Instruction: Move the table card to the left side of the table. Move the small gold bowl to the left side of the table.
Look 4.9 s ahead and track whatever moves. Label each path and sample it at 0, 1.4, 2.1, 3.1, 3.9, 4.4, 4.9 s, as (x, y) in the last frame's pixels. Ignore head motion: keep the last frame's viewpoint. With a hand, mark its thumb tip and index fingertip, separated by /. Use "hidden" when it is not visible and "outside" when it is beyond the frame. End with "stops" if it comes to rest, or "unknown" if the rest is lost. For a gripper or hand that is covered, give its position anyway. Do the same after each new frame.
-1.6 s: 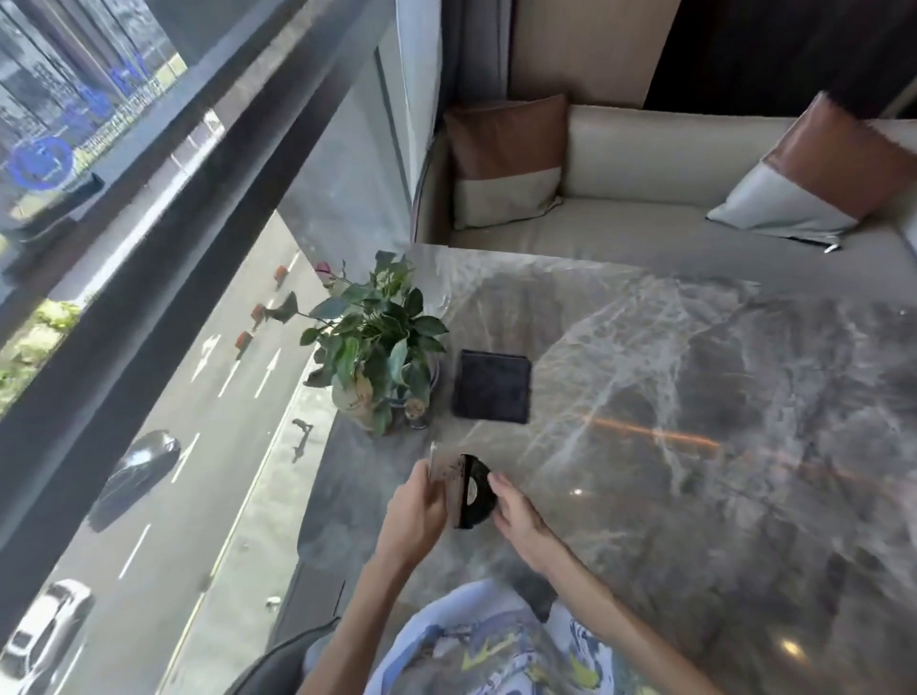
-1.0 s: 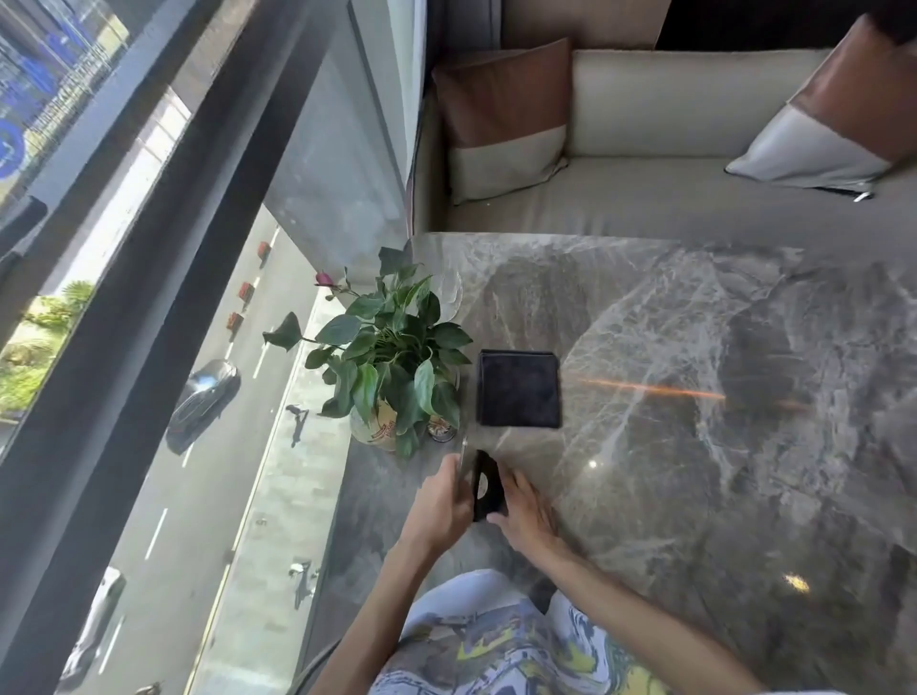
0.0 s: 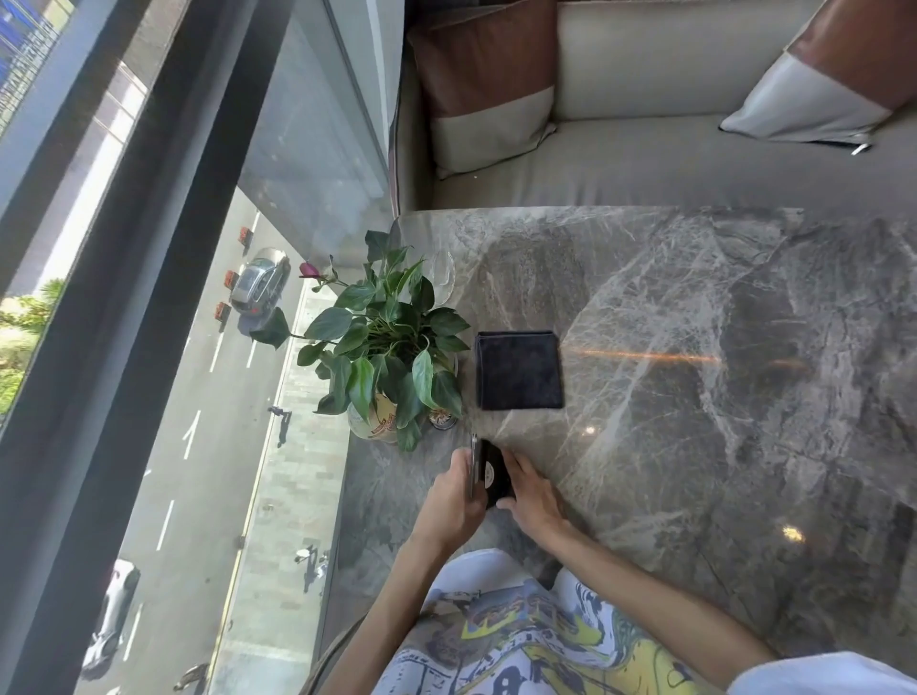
left hand: (480, 475)/(474, 473) (491, 480)/(460, 426) (755, 593)/(742, 556) outside/(894, 549) outside outside outside
right hand: (495, 507)/(504, 447) (506, 502)/(495, 451) (911, 662)/(893, 633) outside outside outside outside

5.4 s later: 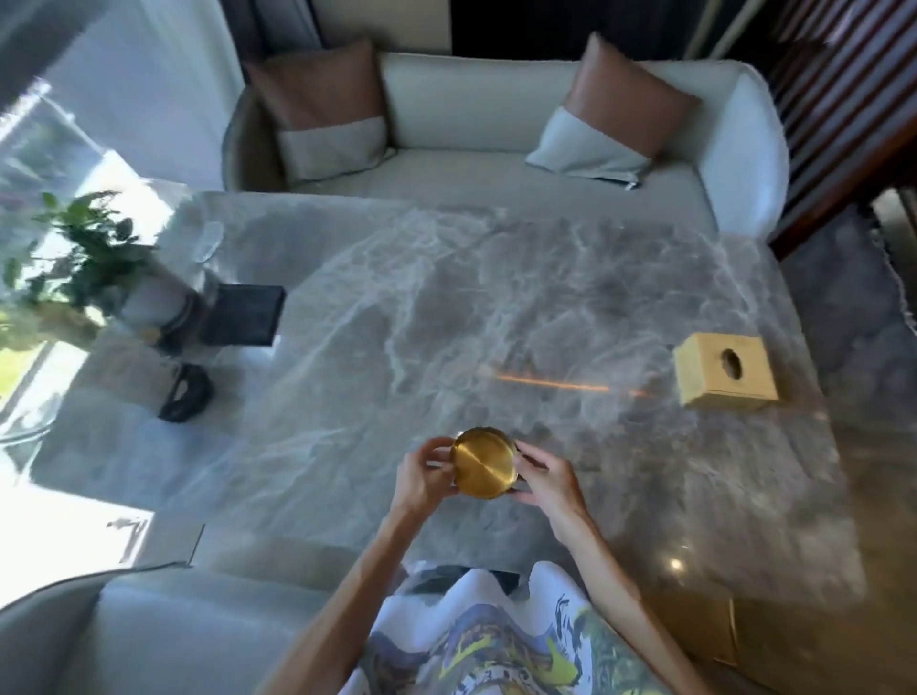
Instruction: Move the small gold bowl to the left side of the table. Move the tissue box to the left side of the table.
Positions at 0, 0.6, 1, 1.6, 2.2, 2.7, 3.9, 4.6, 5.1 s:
small gold bowl: (483, 463) (391, 444) (353, 414) (152, 446) (79, 394) (95, 395) (97, 403) stops
left hand: (450, 471)/(459, 449) (356, 455)/(359, 440) (313, 432)/(327, 410) (119, 455)/(139, 441) (46, 393)/(81, 390) (62, 409)/(85, 392) (280, 472)/(300, 463) (419, 472)/(424, 462) (583, 402)/(580, 401)
right hand: (511, 458)/(510, 443) (421, 430)/(414, 417) (383, 401)/(377, 389) (167, 436)/(163, 431) (87, 403)/(98, 389) (101, 416)/(119, 385) (398, 496)/(414, 485) (561, 562)/(581, 562) (745, 454)/(757, 457)

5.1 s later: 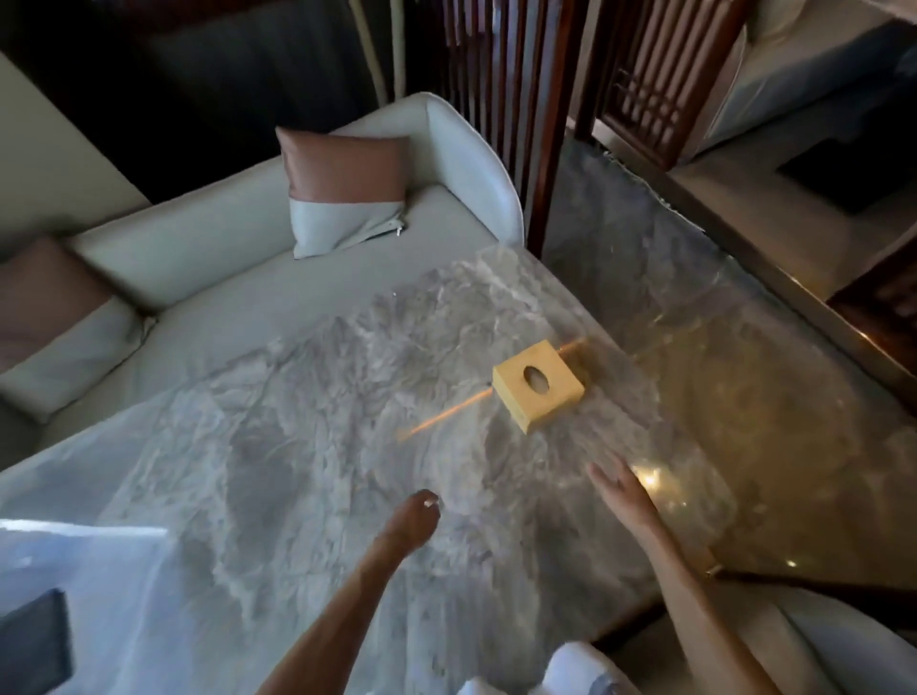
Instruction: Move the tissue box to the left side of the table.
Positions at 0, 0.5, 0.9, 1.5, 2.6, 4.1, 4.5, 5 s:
wooden tissue box: (537, 385) (539, 384) (508, 393) (302, 615) outside outside outside outside
left hand: (431, 512)/(432, 505) (532, 365)/(519, 348) (502, 386)/(477, 384) (220, 633)/(219, 601) outside outside outside outside
right hand: (584, 466)/(599, 451) (544, 370)/(566, 375) (533, 367)/(544, 376) (305, 586)/(294, 560) outside outside outside/(31, 533) outside/(43, 517)

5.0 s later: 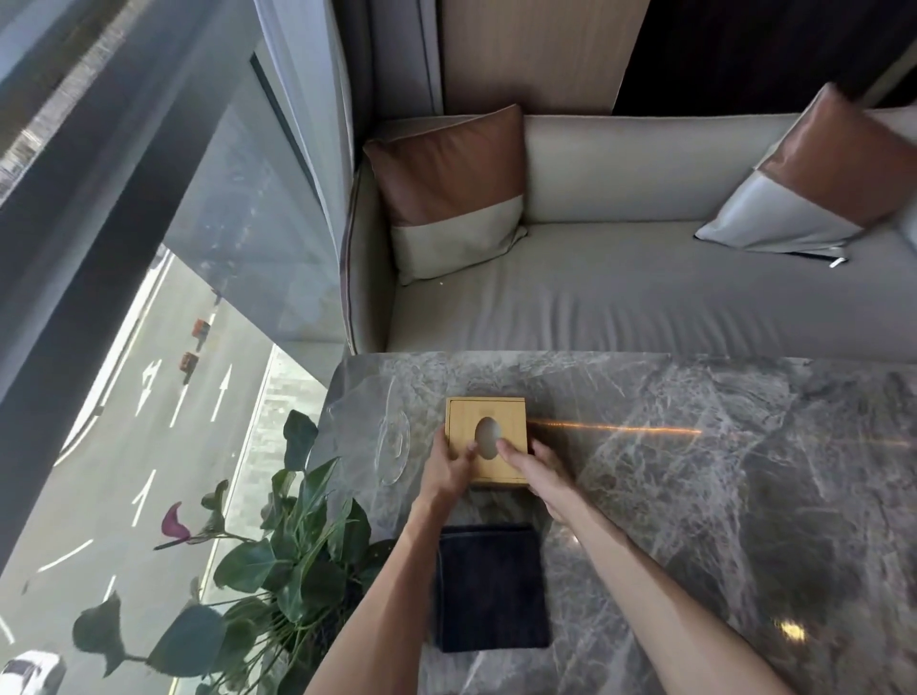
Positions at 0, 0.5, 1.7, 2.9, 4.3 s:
left hand: (480, 439)/(459, 427) (482, 444)/(458, 428) (479, 446)/(454, 429) (473, 468)/(446, 437) (441, 532)/(447, 527)
right hand: (494, 434)/(524, 435) (493, 437)/(509, 443) (497, 438)/(526, 439) (493, 483)/(519, 432) (535, 530)/(538, 526)

